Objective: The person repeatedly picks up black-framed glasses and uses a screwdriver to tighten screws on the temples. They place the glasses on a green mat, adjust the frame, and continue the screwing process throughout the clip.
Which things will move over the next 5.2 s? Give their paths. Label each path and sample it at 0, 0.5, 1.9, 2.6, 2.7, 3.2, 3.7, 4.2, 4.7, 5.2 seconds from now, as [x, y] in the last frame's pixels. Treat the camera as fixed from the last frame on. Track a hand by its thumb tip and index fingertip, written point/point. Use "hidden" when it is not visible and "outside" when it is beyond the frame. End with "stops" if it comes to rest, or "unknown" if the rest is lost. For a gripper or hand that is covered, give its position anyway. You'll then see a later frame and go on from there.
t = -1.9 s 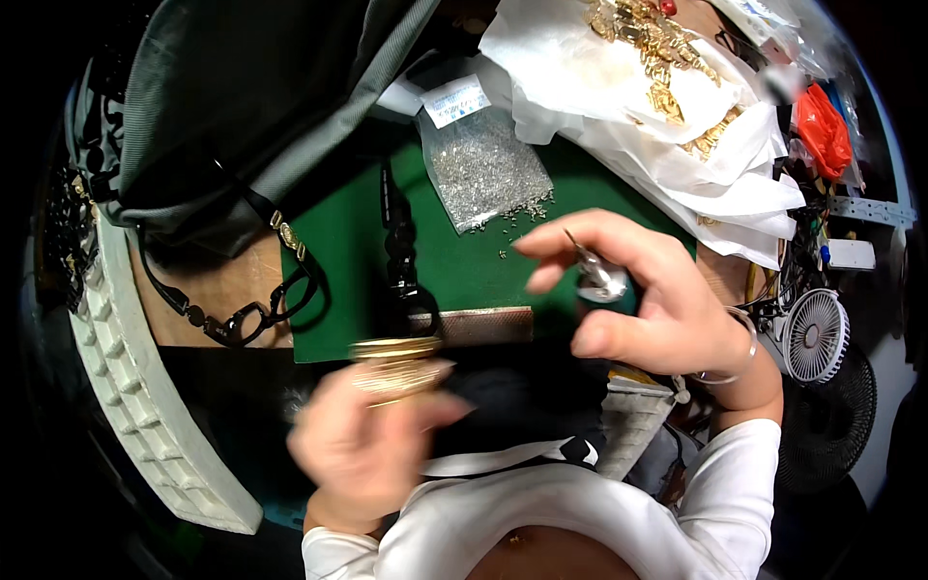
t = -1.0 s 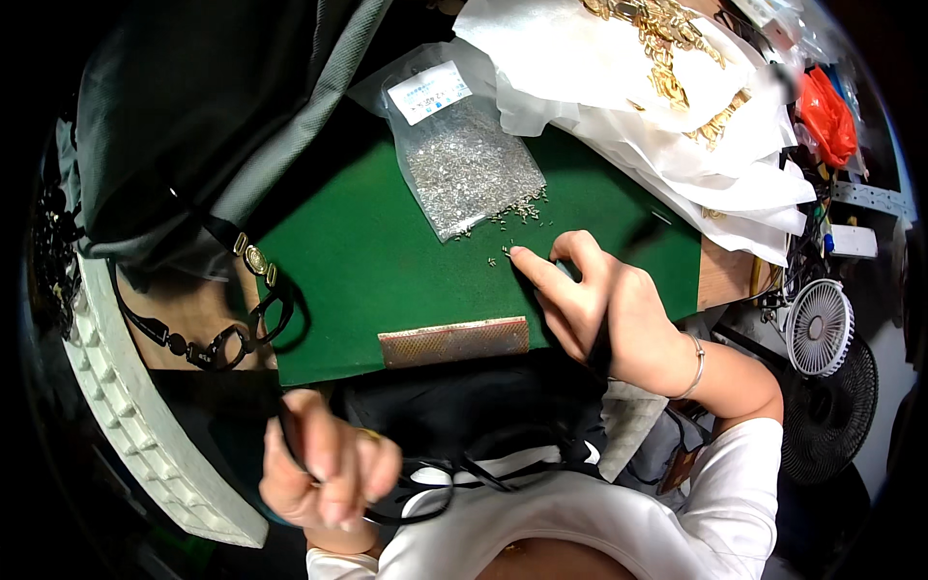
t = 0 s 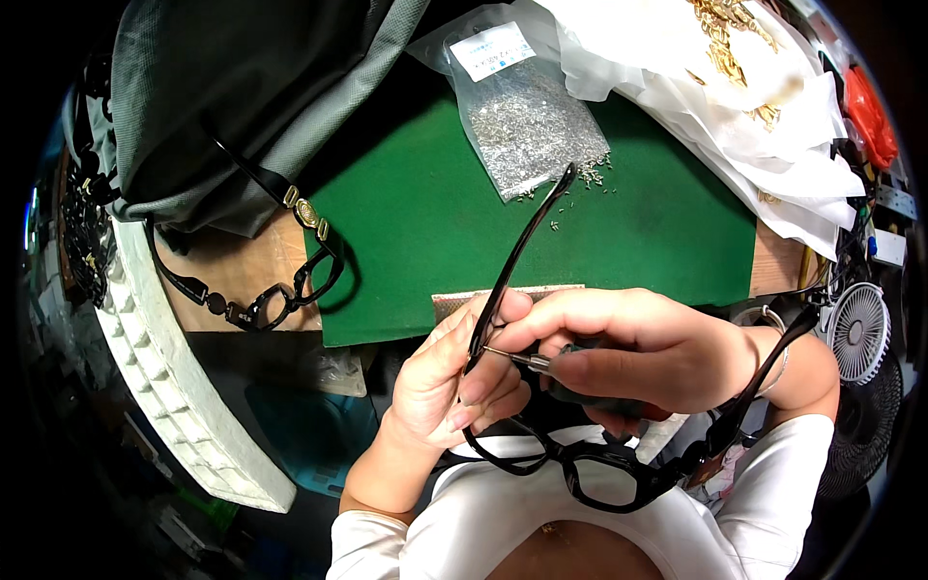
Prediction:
electric screwdriver: [587, 386] [601, 397] [616, 242] [583, 363] [583, 365] [600, 382] [661, 263] [696, 240] outside outside
black glasses frame: [557, 455] [560, 452] [565, 415] [572, 426] [575, 427] [578, 424] [512, 361] [497, 310] [444, 313] [449, 312]
gold temple ornament: [467, 365] hidden hidden hidden hidden [498, 313] [396, 287] hidden hidden hidden
left hand: [451, 317]/[521, 293] [465, 313]/[530, 290] [435, 288]/[492, 250] [464, 294]/[521, 268] [468, 292]/[525, 267] [477, 296]/[532, 269] [388, 259]/[433, 225] [574, 351]/[561, 316] [461, 428]/[419, 359] [497, 431]/[428, 320]
right hand: [559, 362]/[514, 370] [561, 357]/[538, 360] [602, 259]/[584, 219] [563, 352]/[534, 348] [562, 350]/[533, 346] [560, 341]/[543, 335] [638, 251]/[627, 233] [678, 244]/[679, 225] [720, 3]/[724, 1] outside

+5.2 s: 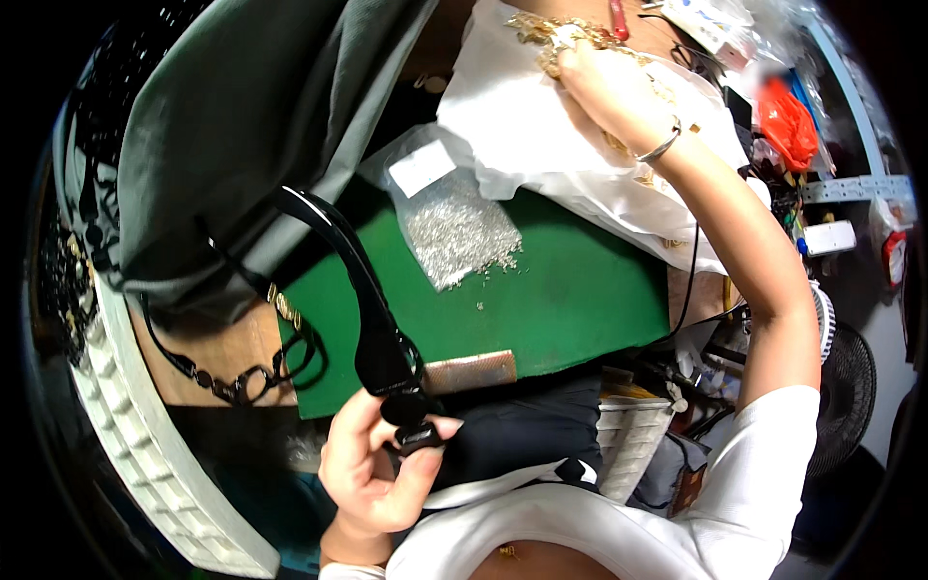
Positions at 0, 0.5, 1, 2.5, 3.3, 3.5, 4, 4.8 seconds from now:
electric screwdriver: [630, 69] [619, 74] [582, 364] [545, 309] [553, 304] [553, 307] [532, 334] [526, 430]
black glasses frame: [402, 377] [404, 382] [439, 388] [422, 414] [508, 468] [501, 464] [492, 484] [503, 486]
gold temple ornament: hidden hidden [494, 402] [378, 446] [420, 451] [414, 440] [414, 416] [428, 419]
left hand: [446, 460]/[387, 384] [464, 431]/[446, 378] [502, 423]/[481, 366] [389, 464]/[344, 385] [394, 436]/[436, 445] [385, 411]/[431, 423] [400, 384]/[452, 360] [412, 385]/[463, 364]
right hand: [583, 81]/[590, 75] [619, 66]/[629, 58] [519, 396]/[508, 364] [539, 330]/[534, 285] [543, 323]/[521, 293] [548, 327]/[521, 295] [533, 343]/[504, 320] [492, 405]/[459, 410]

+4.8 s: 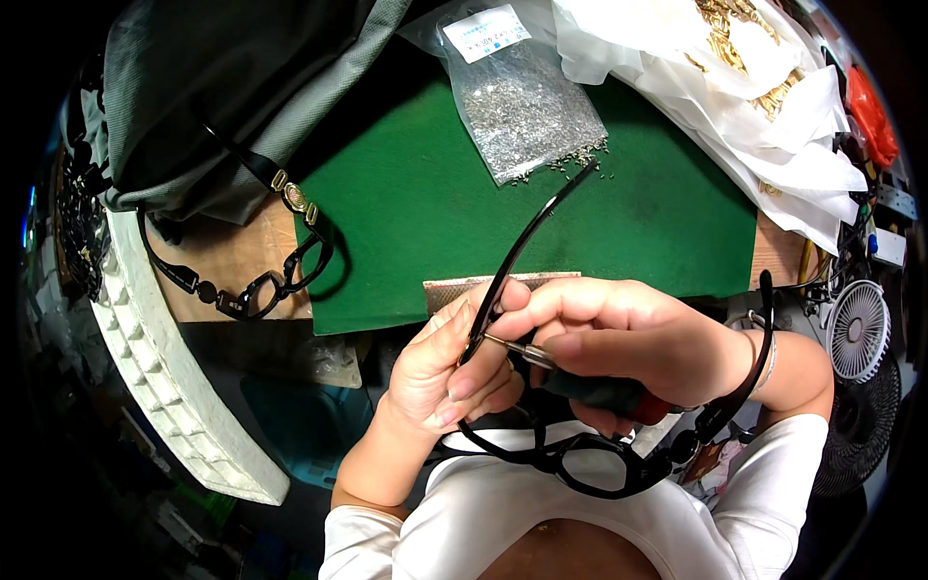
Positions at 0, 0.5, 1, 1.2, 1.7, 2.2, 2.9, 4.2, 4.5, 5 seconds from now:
electric screwdriver: [592, 386] [599, 385] [630, 227] [635, 207] [621, 205] [586, 389] [598, 385] [611, 253] [614, 235] [566, 245]
black glasses frame: [548, 454] [549, 449] [574, 448] [595, 436] [558, 419] [560, 440] [570, 432] [281, 297] [131, 333] [103, 295]
black glasses frame: [283, 284] [283, 284] [283, 284] [283, 284] [283, 284] [283, 284] [283, 284] [274, 299] [131, 329] [102, 288]
gold temple ornament: [465, 352] [477, 342] [460, 386] [463, 403] [458, 331] hidden hidden hidden hidden hidden
left hand: [450, 305]/[520, 283] [467, 295]/[530, 276] [432, 307]/[482, 347] [448, 379]/[517, 308] [437, 295]/[509, 251] [445, 312]/[515, 268] [467, 292]/[530, 258] [292, 340]/[295, 303] [156, 352]/[149, 333] [114, 317]/[110, 302]
right hand: [554, 346]/[508, 346] [558, 337]/[538, 337] [622, 240]/[611, 206] [608, 226]/[598, 190] [611, 226]/[588, 182] [554, 350]/[520, 357] [550, 334]/[528, 339] [594, 262]/[592, 234] [599, 254]/[597, 224] [547, 255]/[547, 230]

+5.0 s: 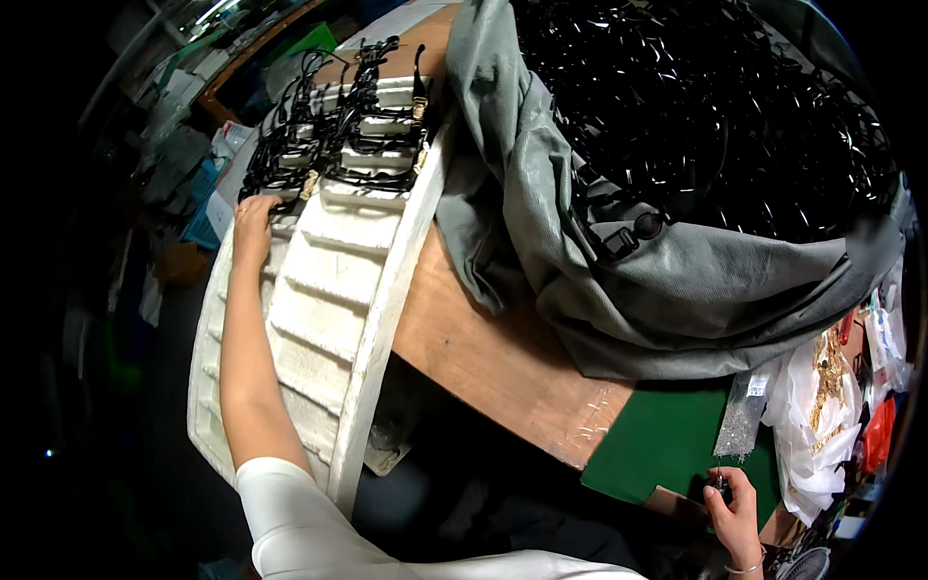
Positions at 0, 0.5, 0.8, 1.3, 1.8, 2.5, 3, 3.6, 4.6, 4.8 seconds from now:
electric screwdriver: [719, 489] [728, 477] [726, 496] [736, 493] [787, 467] [820, 344] [776, 503] [772, 508] [726, 487] [719, 496]
black glasses frame: hidden hidden hidden [523, 117] outside [709, 496] [711, 492] [707, 506] [716, 517] [703, 514]
gold temple ornament: hidden hidden hidden hidden hidden hidden [743, 515] [746, 518] [701, 501] [681, 509]
left hand: [265, 217]/[276, 202] [309, 201]/[316, 155] [570, 137]/[548, 104] [543, 102]/[513, 93] outside [713, 520]/[723, 490] [712, 525]/[734, 495] [709, 533]/[730, 509] [705, 515]/[695, 512] [698, 519]/[675, 466]
right hand: [709, 490]/[713, 479] [713, 483]/[718, 467] [713, 504]/[720, 481] [725, 498]/[728, 479] [783, 462]/[773, 461] [816, 351]/[820, 344] [750, 515]/[757, 506] [750, 521]/[756, 510] [711, 502]/[735, 460] [706, 508]/[730, 471]

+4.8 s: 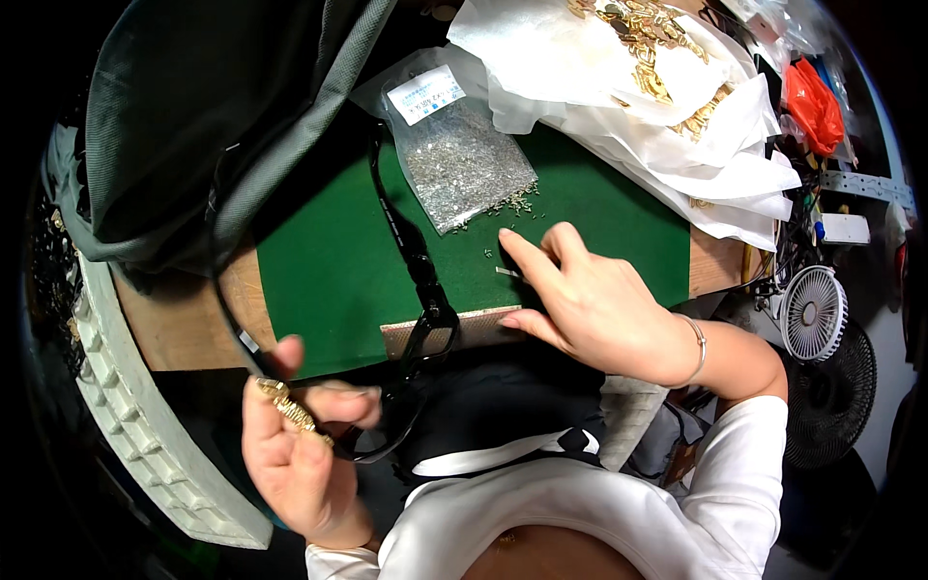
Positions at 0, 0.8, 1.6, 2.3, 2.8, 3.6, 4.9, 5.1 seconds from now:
electric screwdriver: [531, 286] [571, 245] [534, 391] [541, 395] [565, 350] [549, 238] [537, 402] [546, 384]
black glasses frame: [409, 377] [522, 445] [497, 456] [512, 449] [502, 453] [507, 427] [524, 438] [519, 439]
gold temple ornament: [294, 412] [411, 428] hidden hidden hidden [411, 358] [434, 352] [357, 327]
left hand: [304, 430]/[284, 337] [386, 376]/[418, 413] [397, 339]/[459, 306] [417, 329]/[473, 302] [374, 330]/[430, 317] [388, 342]/[446, 299] [423, 333]/[458, 296] [394, 338]/[440, 305]
right hand: [524, 312]/[520, 240] [558, 269]/[539, 233] [517, 382]/[474, 379] [495, 359]/[475, 363] [544, 340]/[519, 341] [541, 259]/[519, 226] [489, 370]/[489, 373] [501, 356]/[487, 353]

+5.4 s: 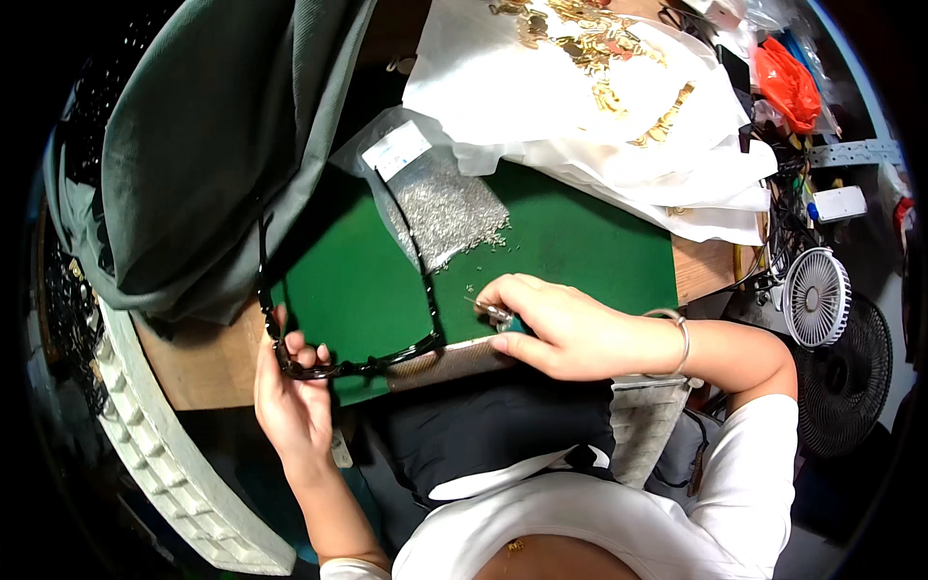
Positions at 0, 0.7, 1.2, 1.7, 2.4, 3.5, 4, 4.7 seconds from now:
electric screwdriver: [510, 323] [525, 327] [542, 332] [540, 344] [547, 329] [529, 286] [504, 416] [516, 420]
black glasses frame: [365, 365] [339, 387] [420, 371] [413, 369] [367, 408] [505, 460] [495, 473] [502, 474]
gold temple ornament: hidden hidden [479, 385] [477, 381] [317, 446] [407, 427] [408, 409] [422, 407]
left hand: [260, 348]/[270, 311] [357, 457]/[329, 406] [480, 410]/[463, 365] [465, 401]/[466, 367] [354, 461]/[362, 434] [388, 373]/[424, 397] [389, 367]/[433, 354] [404, 368]/[446, 352]
right hand: [502, 341]/[492, 308] [582, 47]/[587, 51] [488, 393]/[503, 356] [484, 396]/[498, 354] [523, 366]/[504, 305] [526, 309]/[499, 281] [471, 400]/[439, 405] [471, 389]/[459, 395]

